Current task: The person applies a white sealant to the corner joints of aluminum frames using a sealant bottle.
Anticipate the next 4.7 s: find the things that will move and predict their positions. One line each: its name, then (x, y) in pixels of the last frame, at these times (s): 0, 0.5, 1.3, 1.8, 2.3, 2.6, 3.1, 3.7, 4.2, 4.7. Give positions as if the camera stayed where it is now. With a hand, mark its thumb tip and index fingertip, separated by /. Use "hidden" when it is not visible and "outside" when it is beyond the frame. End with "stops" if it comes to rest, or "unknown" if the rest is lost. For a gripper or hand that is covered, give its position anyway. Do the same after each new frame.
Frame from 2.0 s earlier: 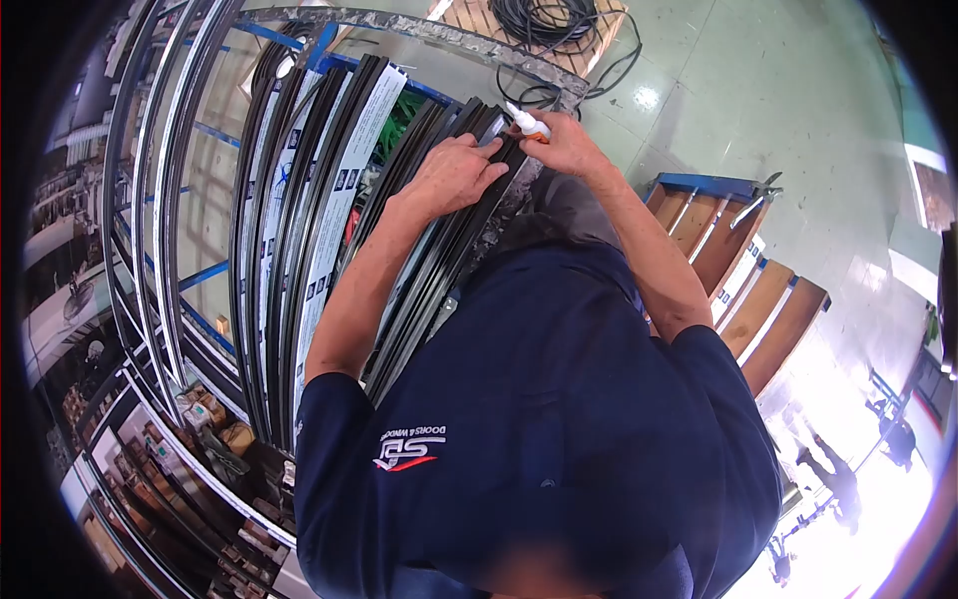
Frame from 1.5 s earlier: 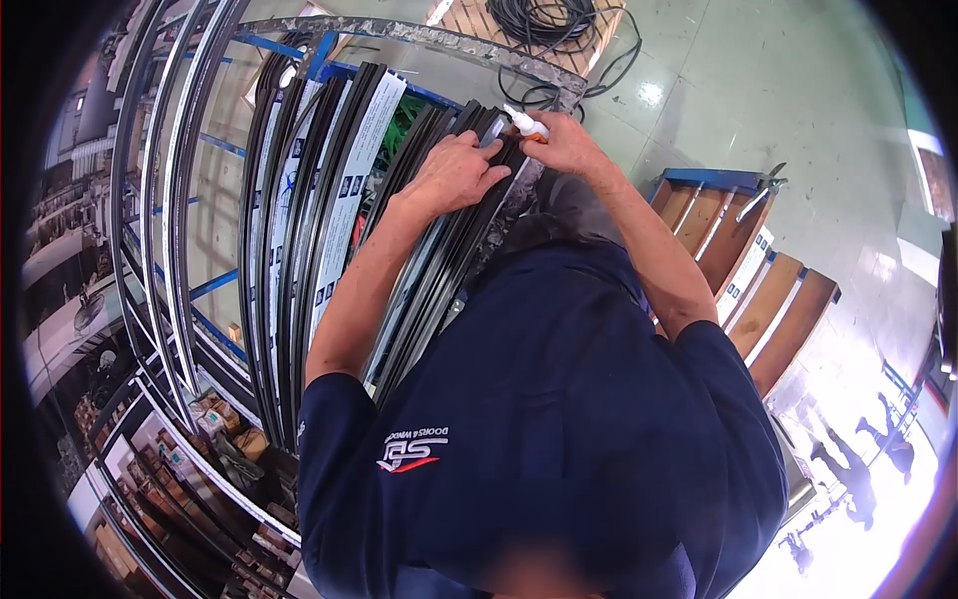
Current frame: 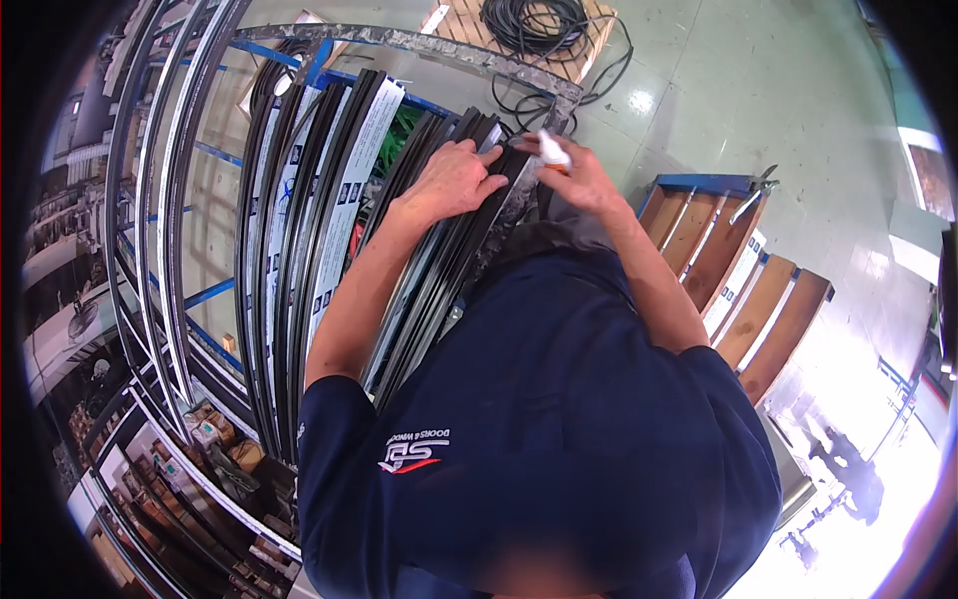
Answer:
white sealant bottle: (552, 151) (516, 147) (518, 150) (518, 150) (524, 131) (498, 148) (491, 153) (500, 142) (512, 127) (499, 147)
black rubber gasket strip: hidden hidden (458, 123) (430, 138) stops
left hand: (502, 183)/(496, 153) (496, 208)/(476, 203) (485, 142)/(473, 132) (435, 152)/(435, 143) (432, 155)/(434, 146) stops
right hand: (539, 171)/(531, 139) (518, 162)/(511, 131) (519, 166)/(512, 135) (517, 166)/(507, 136) (515, 151)/(522, 124) (497, 162)/(511, 143) (491, 163)/(503, 151) (497, 152)/(508, 136) (507, 139)/(519, 122) (497, 158)/(510, 143)

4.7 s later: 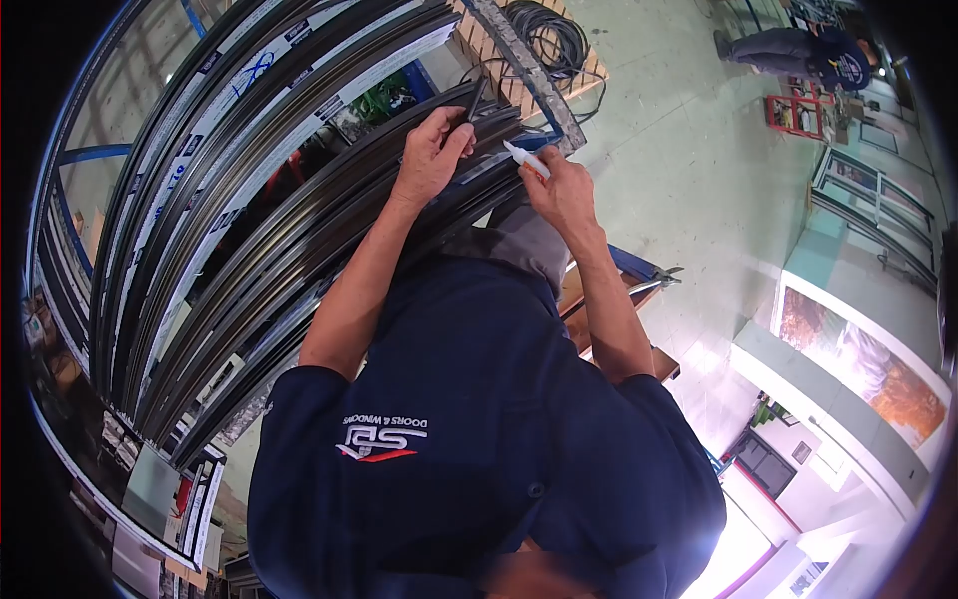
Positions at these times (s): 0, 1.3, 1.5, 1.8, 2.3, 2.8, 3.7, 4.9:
white sealant bottle: (528, 160) (556, 140) (526, 138) (525, 136) (532, 128) (542, 123) (519, 137) (529, 128)
black rubber gasket strip: (473, 105) (480, 99) (493, 106) (494, 108) (493, 109) (496, 111) (487, 107) (488, 106)
left hand: (466, 127)/(471, 118) (470, 121)/(482, 124) (480, 121)/(483, 128) (482, 122)/(480, 127) (481, 123)/(480, 130) (482, 124)/(480, 129) (476, 108)/(475, 138) (475, 108)/(472, 139)
right hand: (522, 169)/(538, 163) (544, 147)/(557, 140) (521, 150)/(536, 142) (519, 148)/(535, 140) (527, 141)/(541, 135) (535, 134)/(550, 128) (512, 150)/(529, 141) (524, 140)/(540, 132)

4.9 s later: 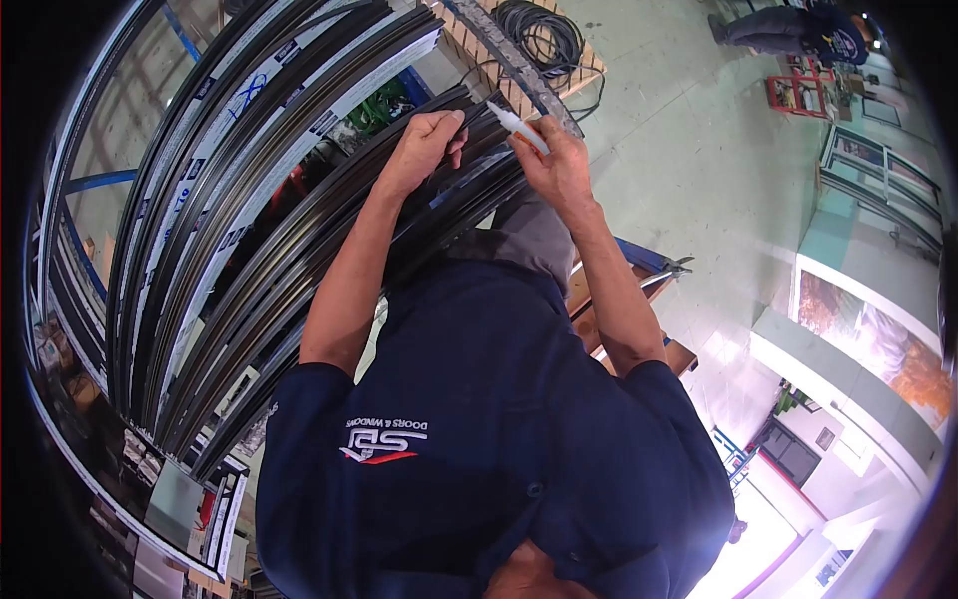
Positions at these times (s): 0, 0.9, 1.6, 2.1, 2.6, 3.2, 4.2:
white sealant bottle: (518, 127) (546, 115) (530, 117) (532, 118) (530, 116) (556, 135) (542, 131)
black rubber gasket strip: (474, 109) (497, 134) (500, 127) (487, 131) (491, 135) (512, 137) (515, 134)
left hand: (462, 112)/(462, 143) (490, 158)/(491, 149) (492, 168)/(505, 141) (395, 239)/(404, 212) (483, 214)/(488, 175) (499, 180)/(502, 158) (510, 182)/(516, 144)
right hand: (514, 139)/(529, 130) (521, 125)/(527, 131) (512, 128)/(527, 121) (512, 127)/(528, 122) (510, 125)/(524, 122) (537, 142)/(532, 129) (530, 143)/(529, 124)

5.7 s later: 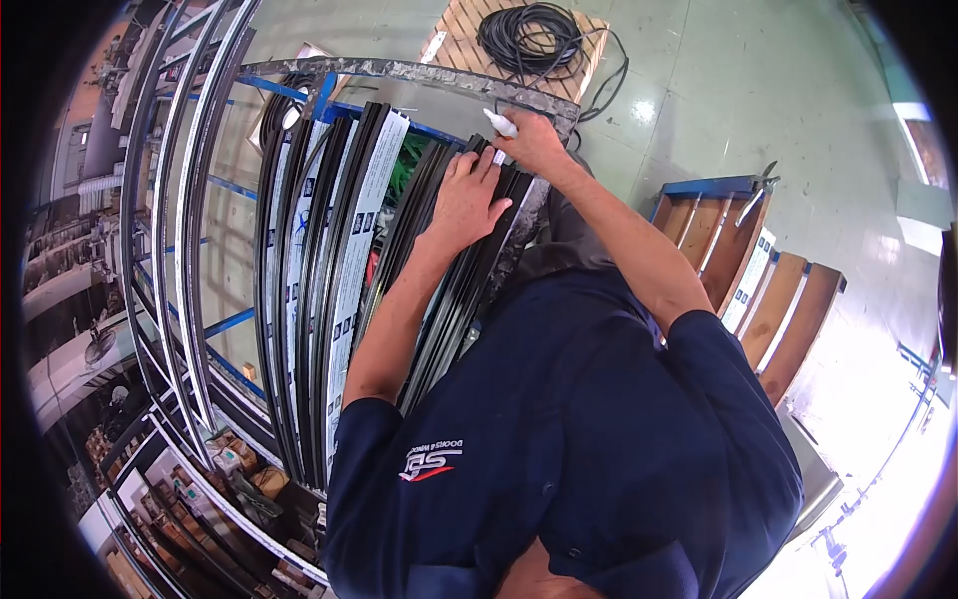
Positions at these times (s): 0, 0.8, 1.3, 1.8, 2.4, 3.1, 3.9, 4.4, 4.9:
white sealant bottle: (503, 126) (503, 129) (504, 130) (503, 129) (504, 129) (497, 131) (504, 123) (523, 132) (485, 158)
black rubber gasket strip: (491, 154) (469, 163) (476, 152) hidden hidden hidden hidden hidden hidden
black rubber gasket strip: hidden hidden hidden hidden hidden hidden (453, 166) (428, 151) (418, 153)
left hand: (507, 203)/(496, 165) (485, 228)/(469, 188) (471, 163)/(460, 152) (451, 165)/(446, 163) (482, 171)/(460, 163) (471, 202)/(461, 167) (466, 183)/(459, 169) (431, 166)/(429, 153) (424, 165)/(418, 153)
right hand: (493, 138)/(499, 121) (492, 142)/(499, 121) (491, 143)/(498, 124) (492, 143)/(498, 125) (491, 142)/(497, 123) (496, 144)/(495, 128) (492, 141)/(499, 128) (522, 148)/(523, 124) (488, 166)/(494, 153)

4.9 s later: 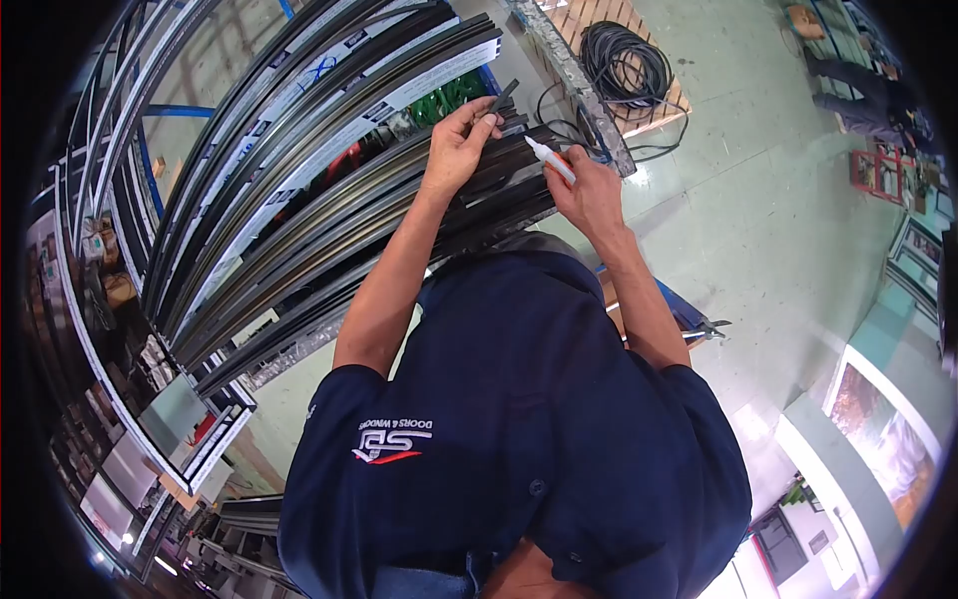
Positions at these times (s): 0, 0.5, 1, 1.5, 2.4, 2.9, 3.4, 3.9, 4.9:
white sealant bottle: (551, 160) (533, 155) (539, 152) (560, 145) (536, 150) (553, 140) (552, 141) (531, 121) (518, 119)
right hand: (549, 169)/(562, 163) (528, 163)/(543, 157) (530, 160)/(549, 154) (549, 150)/(570, 147) (527, 158)/(546, 150) (545, 146)/(566, 142) (543, 149)/(561, 145) (521, 132)/(542, 123) (510, 130)/(528, 119)

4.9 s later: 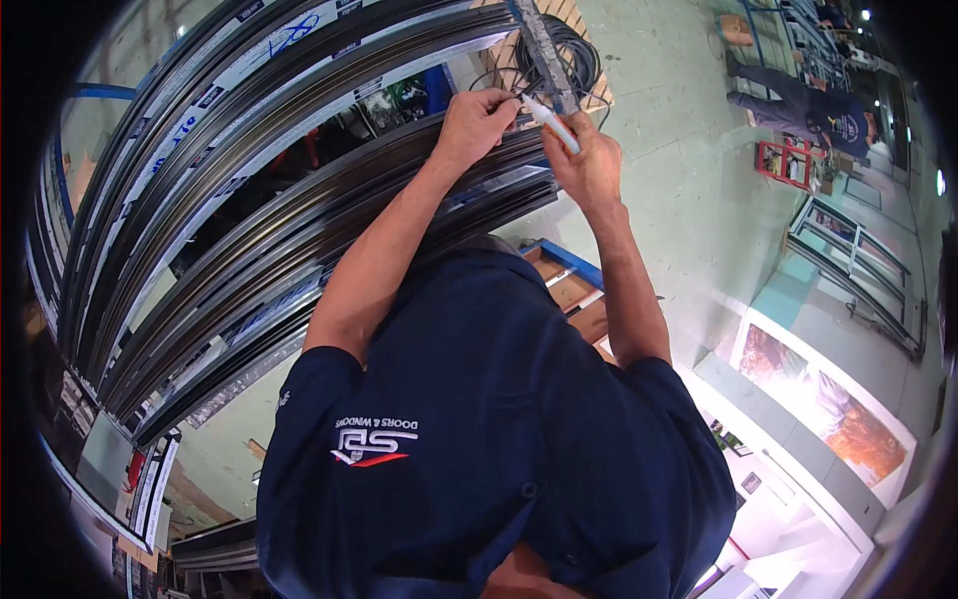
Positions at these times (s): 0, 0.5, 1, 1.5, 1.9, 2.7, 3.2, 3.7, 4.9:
white sealant bottle: (551, 123) (567, 114) (559, 118) (554, 129) (550, 125) (557, 120) (543, 127) (619, 116) (560, 112)
black rubber gasket strip: (515, 96) (525, 93) (522, 96) (521, 92) (520, 92) (518, 93) (518, 94) (536, 101) (533, 134)
left hand: (517, 103)/(521, 106) (517, 103)/(520, 108) (515, 110)/(519, 105) (509, 99)/(521, 103) (509, 95)/(519, 105) (507, 93)/(519, 105) (506, 92)/(516, 103) (517, 114)/(523, 112) (542, 161)/(547, 137)
right hand: (544, 133)/(559, 124) (557, 122)/(574, 117) (551, 126)/(566, 119) (544, 140)/(560, 131) (540, 134)/(558, 128) (549, 129)/(563, 122) (538, 138)/(554, 128) (608, 125)/(612, 109) (544, 129)/(542, 121)

